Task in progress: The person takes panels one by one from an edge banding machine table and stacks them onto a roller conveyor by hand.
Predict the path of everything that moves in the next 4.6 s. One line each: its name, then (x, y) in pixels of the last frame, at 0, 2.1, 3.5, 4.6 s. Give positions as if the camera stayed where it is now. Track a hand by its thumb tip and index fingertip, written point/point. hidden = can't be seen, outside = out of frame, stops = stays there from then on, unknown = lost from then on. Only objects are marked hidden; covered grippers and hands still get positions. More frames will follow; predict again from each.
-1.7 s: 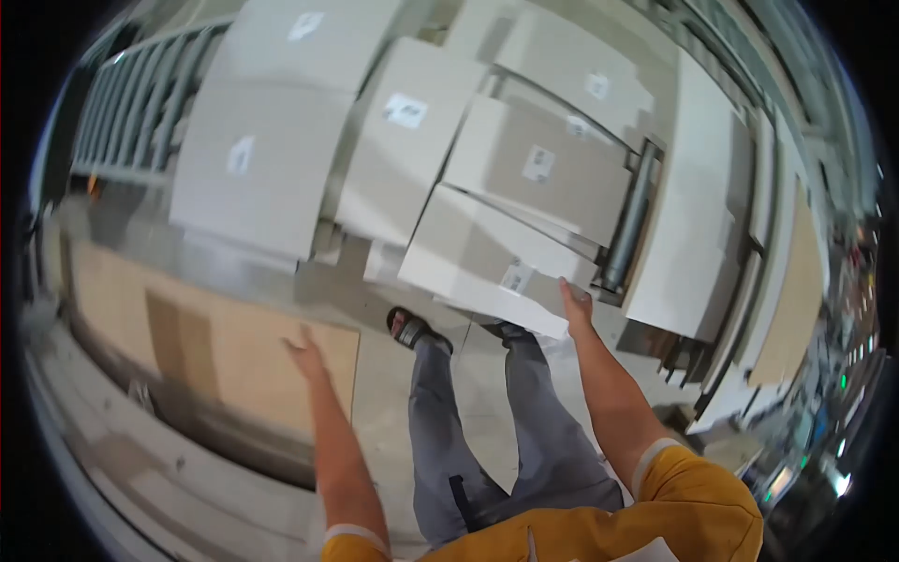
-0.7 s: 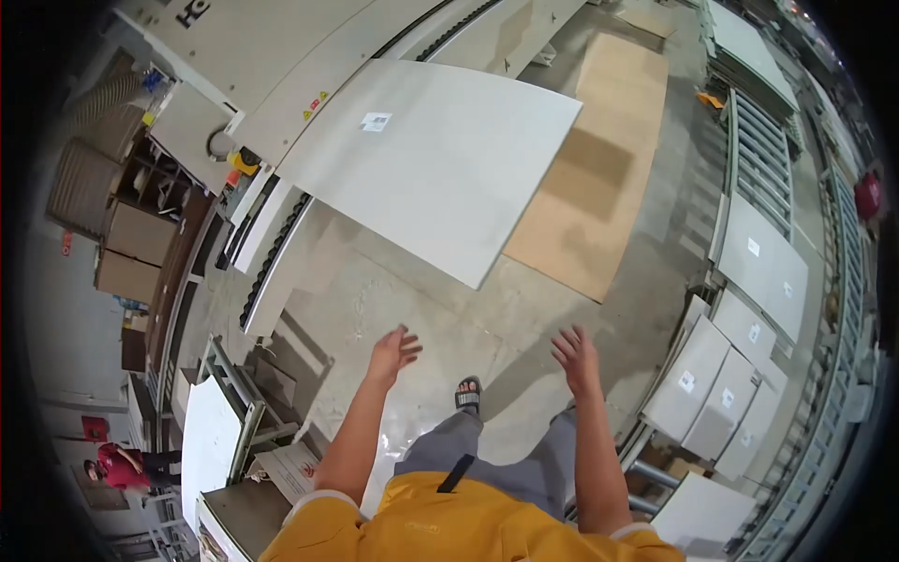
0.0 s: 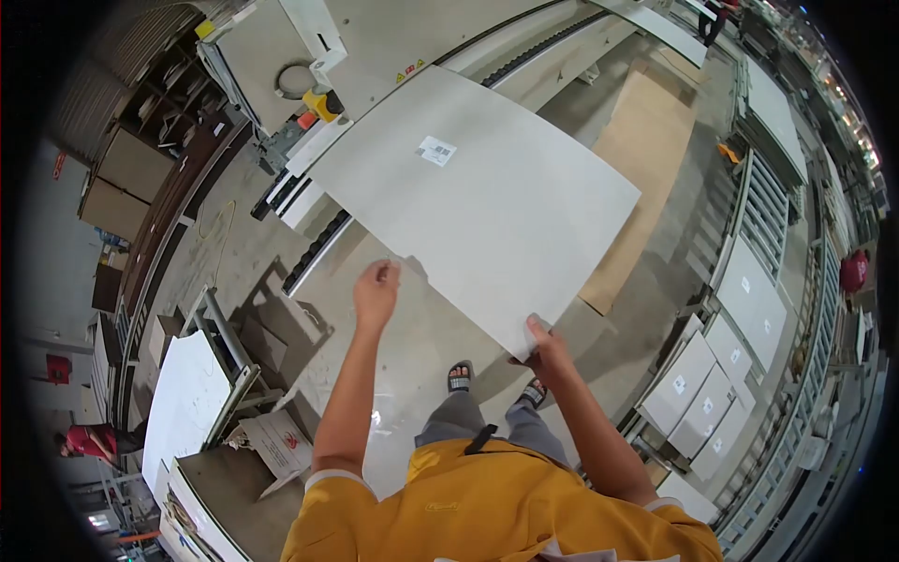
large light grey labelled panel: (478, 204) (646, 360) (707, 405) (707, 406)
left hand: (395, 265)/(390, 266) (477, 331)/(473, 328) (673, 388)/(657, 388) (665, 397)/(652, 392)
right hand: (533, 318)/(524, 320) (696, 436)/(682, 441) (704, 464)/(691, 473) (707, 462)/(689, 474)

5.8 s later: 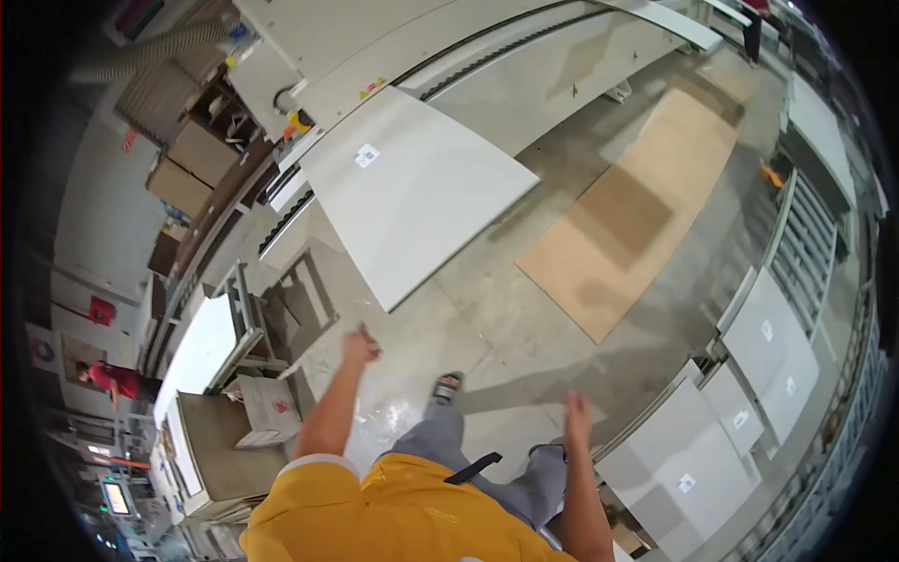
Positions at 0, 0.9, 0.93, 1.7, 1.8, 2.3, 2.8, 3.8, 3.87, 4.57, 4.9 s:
large light grey labelled panel: (407, 190) (359, 243) (364, 241) (352, 273) (344, 278) (462, 345) (660, 421) (718, 436) (718, 436) (725, 438) (722, 428)
left hand: (363, 326)/(372, 337) (268, 190)/(266, 185) (272, 188)/(270, 184) (259, 236)/(257, 236) (261, 240)/(258, 241) (318, 280)/(320, 286) (597, 338)/(582, 350) (688, 388)/(676, 390) (689, 388)/(676, 389) (693, 386)/(677, 386) (668, 394)/(660, 398)
right hand: (570, 400)/(575, 398) (335, 342)/(345, 353) (334, 344)/(344, 356) (382, 358)/(389, 365) (388, 359)/(394, 367) (568, 443)/(567, 451) (687, 503)/(677, 518) (713, 480)/(717, 501) (713, 480)/(717, 501) (700, 463)/(711, 484) (699, 468)/(707, 482)

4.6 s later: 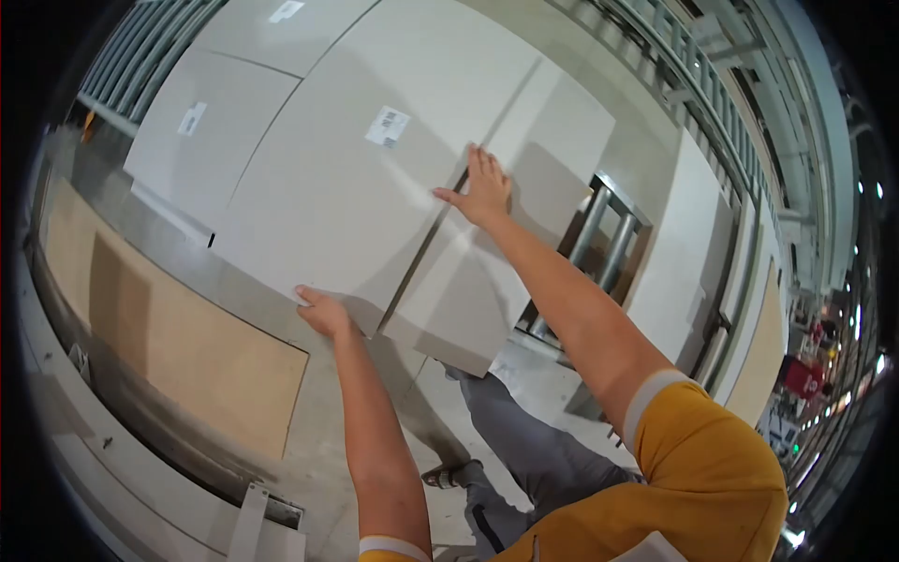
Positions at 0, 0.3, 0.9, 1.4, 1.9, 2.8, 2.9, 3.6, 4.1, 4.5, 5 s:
large light grey labelled panel: (379, 148) (361, 160) (392, 148) stops
large light grey labelled panel: hidden hidden hidden hidden hidden outside outside outside outside (251, 289) (276, 132)
left hand: (298, 289)/(312, 302) (331, 310)/(344, 311) outside outside outside outside outside outside outside (206, 444)/(223, 434) (205, 263)/(234, 275)
right hand: (436, 194)/(476, 146) (445, 191)/(472, 154) outside/(378, 558) outside outside outside outside outside outside (380, 238)/(389, 229) (369, 202)/(398, 137)

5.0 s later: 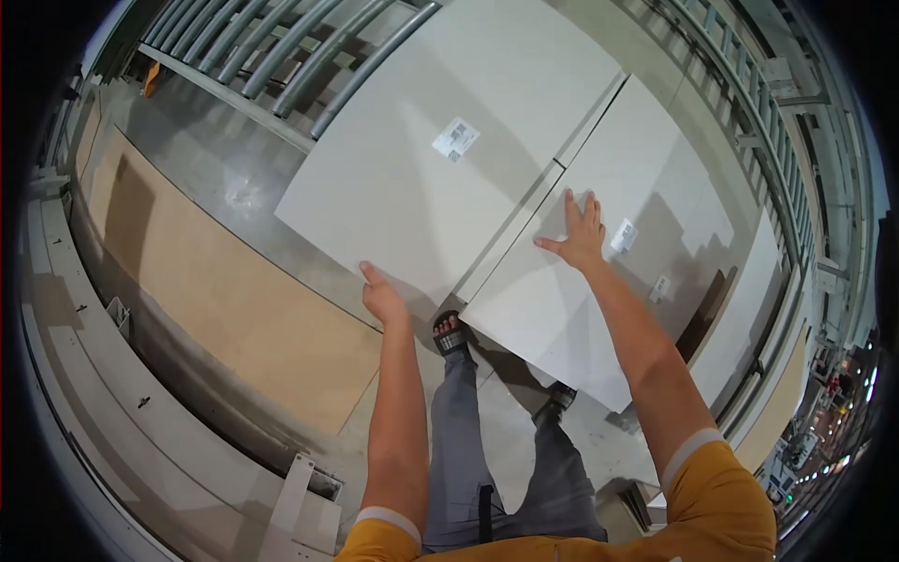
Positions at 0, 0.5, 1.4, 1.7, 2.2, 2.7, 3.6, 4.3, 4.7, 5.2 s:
large light grey labelled panel: (449, 148) (453, 145) (452, 100) (431, 84) stops
large light grey labelled panel: (98, 500) (98, 500) (98, 500) (98, 500) (98, 500) (98, 500) hidden outside outside hidden
left hand: (363, 264)/(383, 276) (359, 254)/(379, 265) (371, 221)/(382, 248) (391, 311)/(399, 327) outside outside outside outside outside outside

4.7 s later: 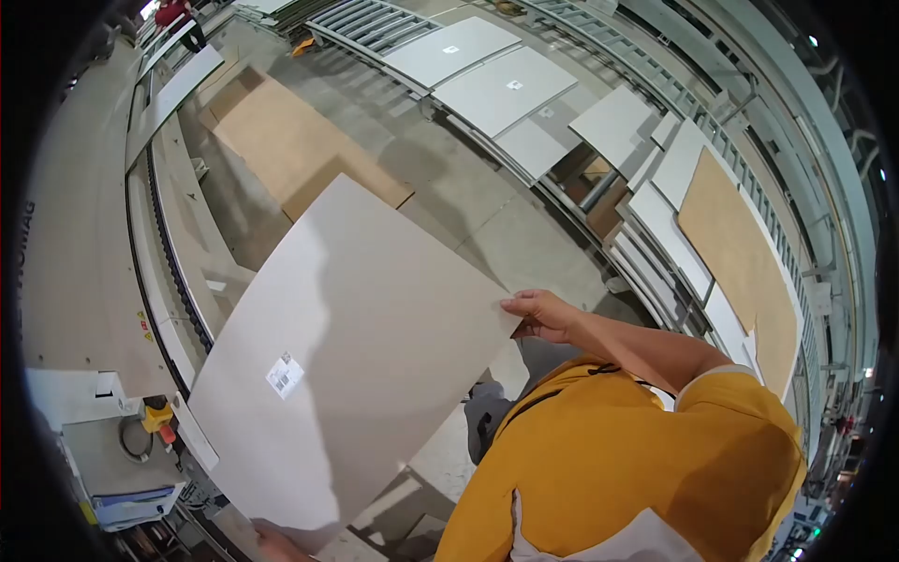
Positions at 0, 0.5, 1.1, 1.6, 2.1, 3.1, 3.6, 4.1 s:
large light grey labelled panel: (506, 89) (506, 89) (506, 89) (506, 89) (506, 89) (506, 89) (511, 85) (524, 95)
large light grey labelled panel: (344, 365) (403, 272) (457, 123) (483, 114) (471, 71) (443, 61) (425, 42) (425, 42)
left hand: (254, 518)/(268, 530) (345, 481)/(356, 490) (365, 198)/(375, 210) (411, 165)/(416, 176) (403, 100)/(411, 113) (396, 87)/(399, 98) (475, 110)/(472, 120) (512, 135)/(504, 146)
right hand: (505, 303)/(505, 307) (534, 155)/(527, 164) (549, 107)/(550, 109) (565, 100)/(566, 114) (547, 58)/(550, 64) (528, 96)/(551, 102) (535, 103)/(555, 107) (553, 117)/(572, 127)

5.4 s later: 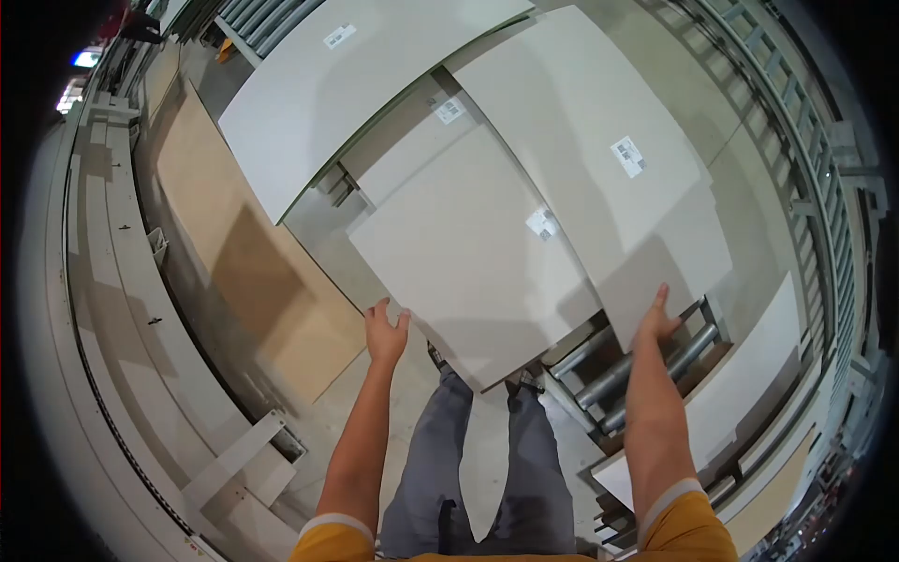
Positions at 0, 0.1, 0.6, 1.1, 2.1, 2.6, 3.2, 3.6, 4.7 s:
large light grey labelled panel: (604, 162) (604, 157) (611, 144) (611, 209) stops
large light grey labelled panel: (84, 403) (84, 403) (84, 403) outside outside (350, 536) (436, 352) (453, 341) (446, 305)
left hand: (405, 312)/(391, 303) (406, 313)/(392, 302) (416, 560)/(412, 559) outside outside (243, 546)/(252, 528) (298, 313)/(318, 311) (305, 301)/(322, 306) (308, 281)/(325, 285)
right hand: (661, 285)/(672, 319) (667, 277)/(682, 308) (650, 276)/(680, 291) outside outside (522, 554)/(517, 539) (559, 454)/(545, 452) (570, 437)/(554, 438) (580, 408)/(572, 408)

